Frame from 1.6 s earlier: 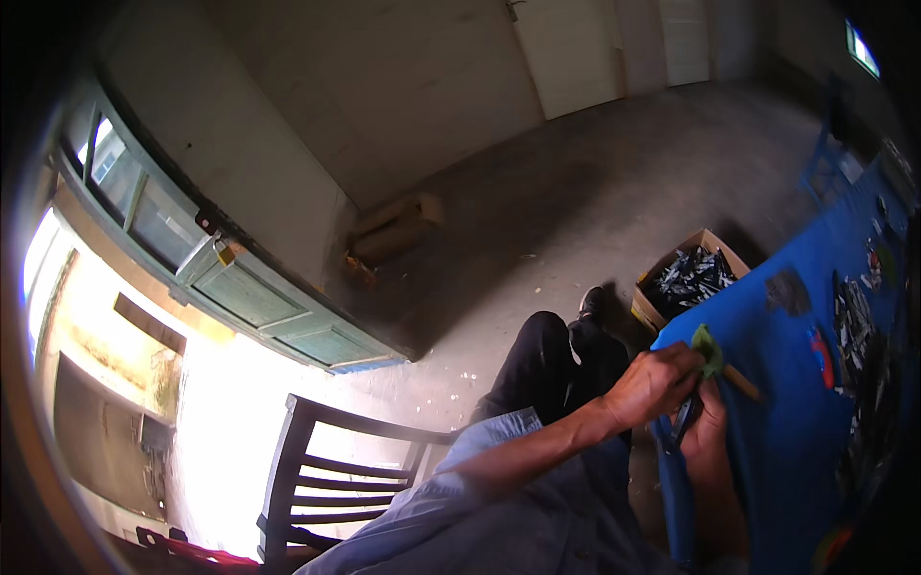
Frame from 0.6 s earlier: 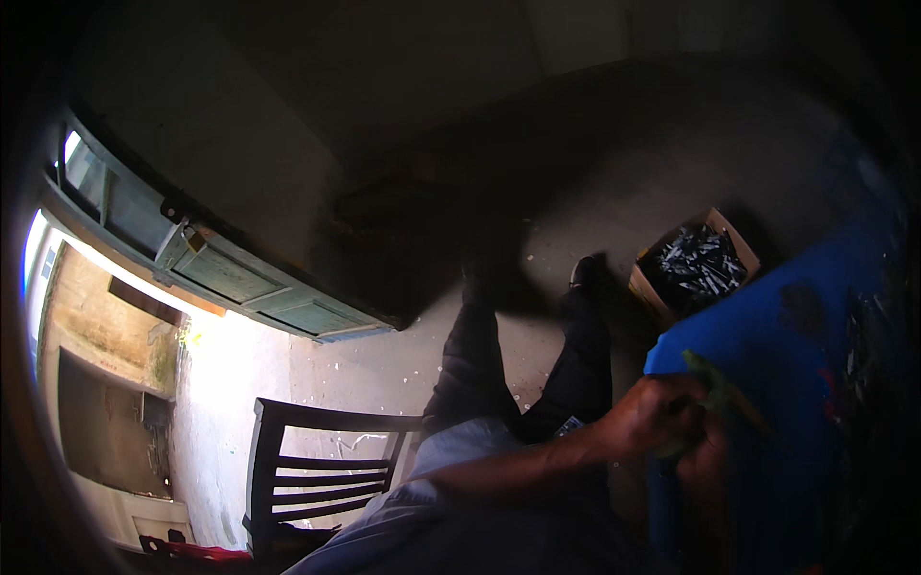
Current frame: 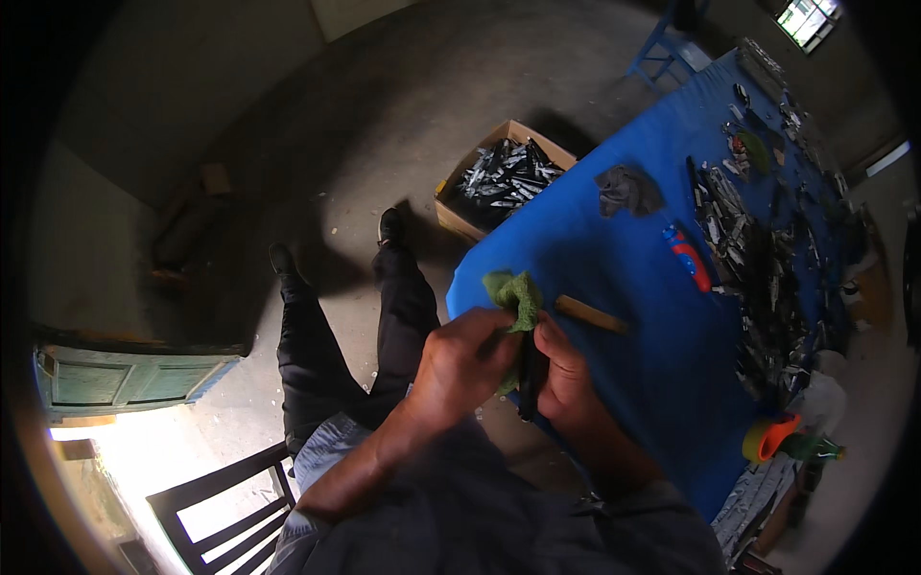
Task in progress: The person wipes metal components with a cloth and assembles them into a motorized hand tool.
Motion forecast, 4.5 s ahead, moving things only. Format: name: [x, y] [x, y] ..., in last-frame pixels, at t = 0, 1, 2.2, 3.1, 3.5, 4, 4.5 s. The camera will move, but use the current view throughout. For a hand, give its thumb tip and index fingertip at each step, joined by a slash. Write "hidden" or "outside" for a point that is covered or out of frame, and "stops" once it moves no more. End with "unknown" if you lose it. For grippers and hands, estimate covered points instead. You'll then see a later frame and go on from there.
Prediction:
green wiping cloth: [514, 298] [545, 359] [539, 403] [542, 410] [543, 412] [522, 320] [538, 421]
black hand tool with metal tip: [528, 371] [529, 349] [533, 347] [534, 352] [533, 355] [534, 366] [539, 351]
left hand: [512, 341]/[508, 321] [524, 375]/[530, 351] [511, 439]/[535, 419] [518, 433]/[536, 415] [519, 438]/[537, 421] [496, 336]/[506, 315] [516, 447]/[534, 432]
right hand: [543, 322]/[516, 314] [543, 321]/[526, 313] [552, 309]/[517, 313] [543, 313]/[516, 311] [544, 317]/[518, 318] [546, 313]/[511, 313] [555, 305]/[523, 318]

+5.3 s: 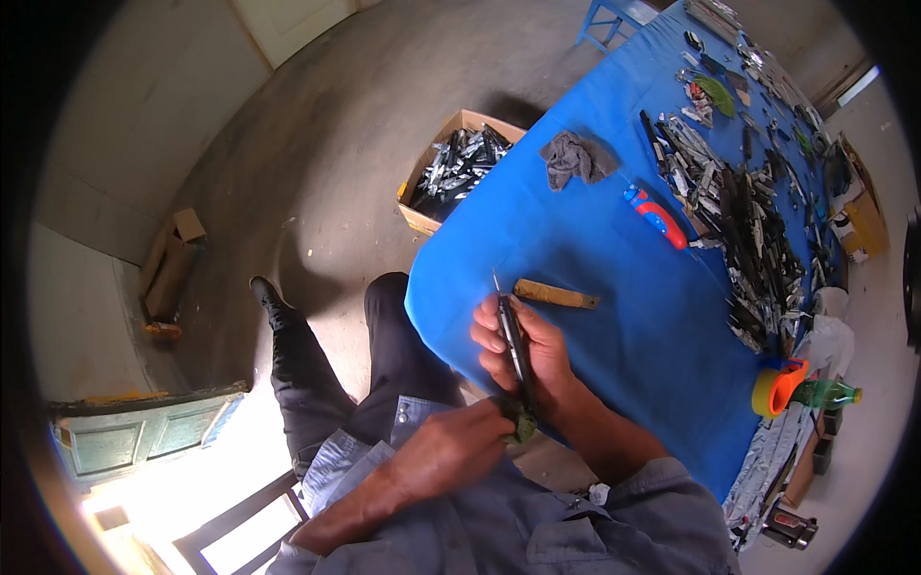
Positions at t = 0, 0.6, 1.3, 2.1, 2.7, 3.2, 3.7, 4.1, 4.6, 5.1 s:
green wiping cloth: [520, 420] [499, 264] stops
black hand tool with metal tip: [514, 345] [500, 382] [501, 366] [471, 351] [449, 353] [450, 355] [450, 356] [454, 358] [455, 362] [448, 359]
left hand: [496, 443]/[508, 424] [415, 261]/[414, 237] [604, 459]/[643, 432] [461, 403]/[456, 385] [454, 389]/[439, 381] [453, 390]/[434, 378] [453, 389]/[448, 375] [444, 385]/[457, 386] [447, 387]/[465, 393] [435, 379]/[461, 390]
right hand: [516, 297]/[493, 315] [482, 343]/[464, 378] [485, 322]/[471, 347] [494, 312]/[463, 322] [458, 354]/[436, 319] [461, 352]/[437, 321] [461, 352]/[440, 318] [464, 348]/[444, 324] [461, 352]/[449, 344] [455, 351]/[440, 331]

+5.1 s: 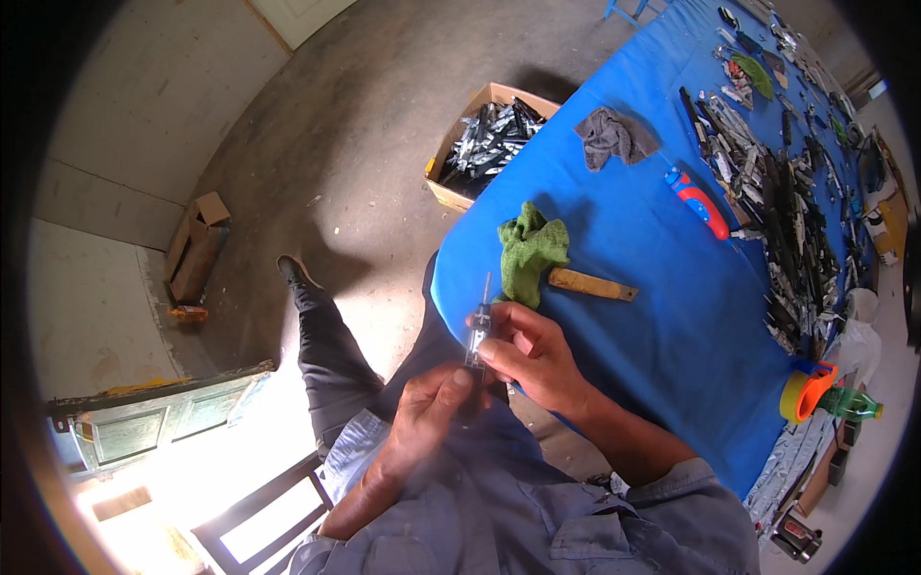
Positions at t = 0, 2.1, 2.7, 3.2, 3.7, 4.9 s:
black hand tool with metal tip: [475, 352] [471, 358] [477, 360] [478, 352] [471, 347] [612, 261]
left hand: [461, 373]/[488, 383] [462, 366]/[456, 350] [456, 363]/[456, 351] [477, 400]/[478, 386] [455, 384]/[486, 395] [510, 266]/[526, 241]
right hand: [482, 345]/[467, 323] [474, 359]/[459, 328] [479, 354]/[464, 328] [479, 348]/[468, 315] [476, 381]/[454, 311] [625, 244]/[600, 225]

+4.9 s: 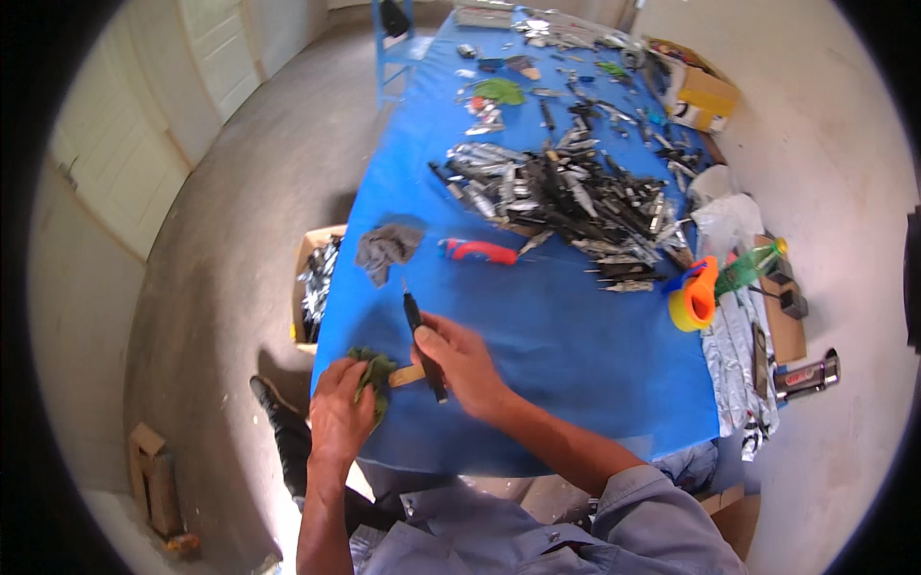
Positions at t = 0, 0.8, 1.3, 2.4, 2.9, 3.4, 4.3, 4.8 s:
green wiping cloth: [374, 378] [476, 306] [477, 338] [463, 319] [530, 388] [454, 297] [449, 322] [441, 313]
black hand tool with metal tip: [424, 346] [453, 289] [462, 331] [477, 337] [486, 334] [476, 351] [465, 352] [464, 358]
left hand: [367, 388]/[366, 365] [469, 327]/[465, 304] [474, 366]/[475, 351] [466, 348]/[463, 337] [525, 410]/[524, 401] [449, 323]/[447, 311] [446, 347]/[444, 342] [436, 334]/[437, 326]
right hand: [422, 331]/[406, 325] [474, 313]/[452, 310] [471, 313]/[448, 307] [472, 307]/[449, 305] [480, 305]/[457, 304] [463, 325]/[437, 311] [454, 341]/[436, 310] [448, 346]/[433, 324]

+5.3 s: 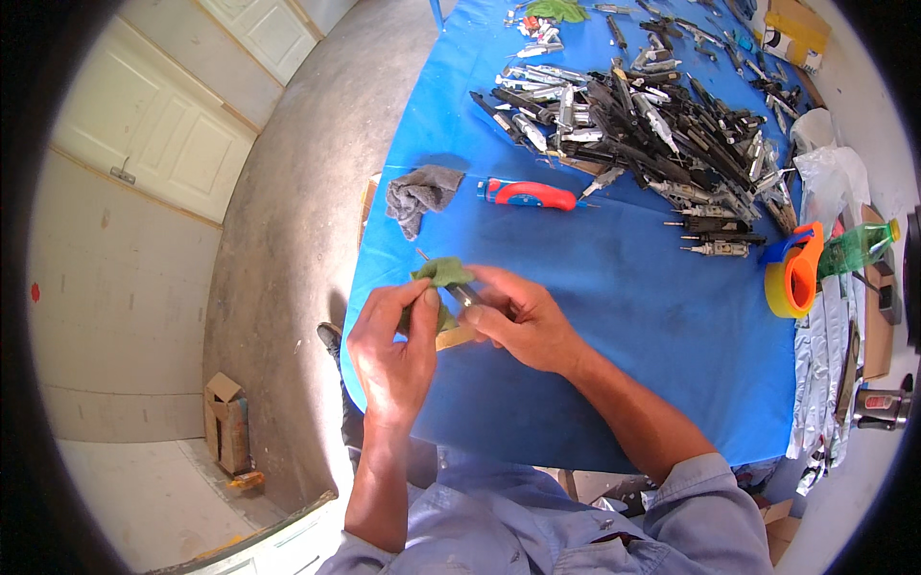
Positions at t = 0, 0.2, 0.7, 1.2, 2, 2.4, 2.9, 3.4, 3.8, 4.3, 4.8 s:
green wiping cloth: [439, 279] [448, 268] [431, 264] [467, 293] [425, 265] [457, 296] [413, 277] [386, 261] [425, 263] [423, 261] [443, 272]
black hand tool with metal tip: [471, 299] [485, 298] [471, 301] [484, 308] [469, 310] [480, 312] [466, 317] [476, 303] [477, 300] [482, 305] [504, 292]
left hand: [433, 299]/[430, 285] [450, 288]/[449, 281] [430, 287]/[429, 279] [459, 315]/[458, 305] [430, 289]/[429, 279] [457, 324]/[454, 316] [422, 304]/[419, 295] [382, 285]/[381, 278] [423, 283]/[422, 270] [418, 276]/[412, 266] [431, 288]/[426, 278]
right hand: [473, 317]/[457, 279] [479, 318]/[456, 273] [481, 325]/[463, 270] [476, 324]/[462, 281] [479, 329]/[468, 287] [473, 331]/[466, 285] [479, 334]/[465, 291] [483, 327]/[466, 296] [485, 315]/[465, 279] [493, 306]/[465, 275] [505, 281]/[479, 255]

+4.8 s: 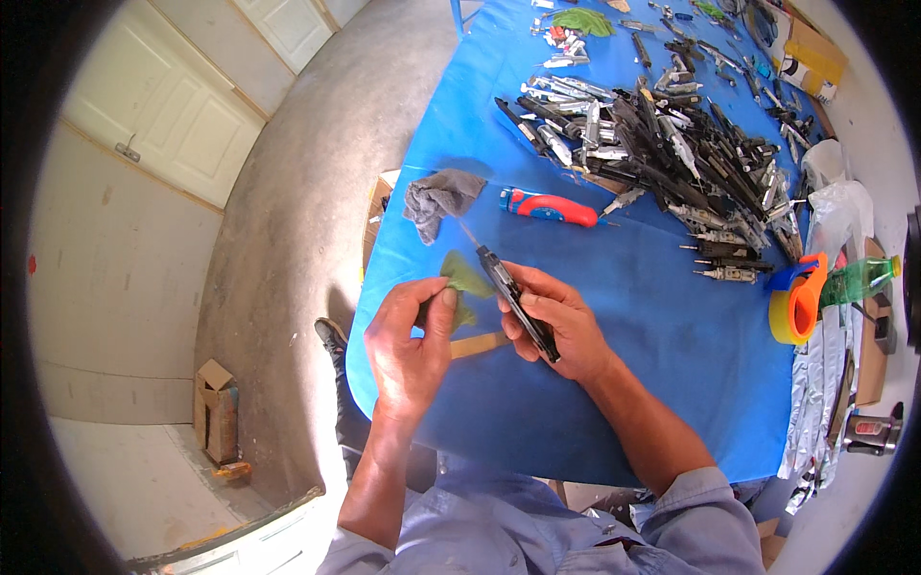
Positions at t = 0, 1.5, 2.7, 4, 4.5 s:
green wiping cloth: [460, 282] [505, 378] stops
black hand tool with metal tip: [520, 305] [485, 310] hidden hidden hidden
left hand: [448, 297]/[443, 286] [485, 325]/[471, 318] [261, 513]/[308, 466] outside outside/[466, 563]
right hand: [522, 294]/[496, 265] [506, 315]/[490, 301] [486, 316]/[478, 320] [475, 315]/[470, 315] [475, 315]/[469, 315]

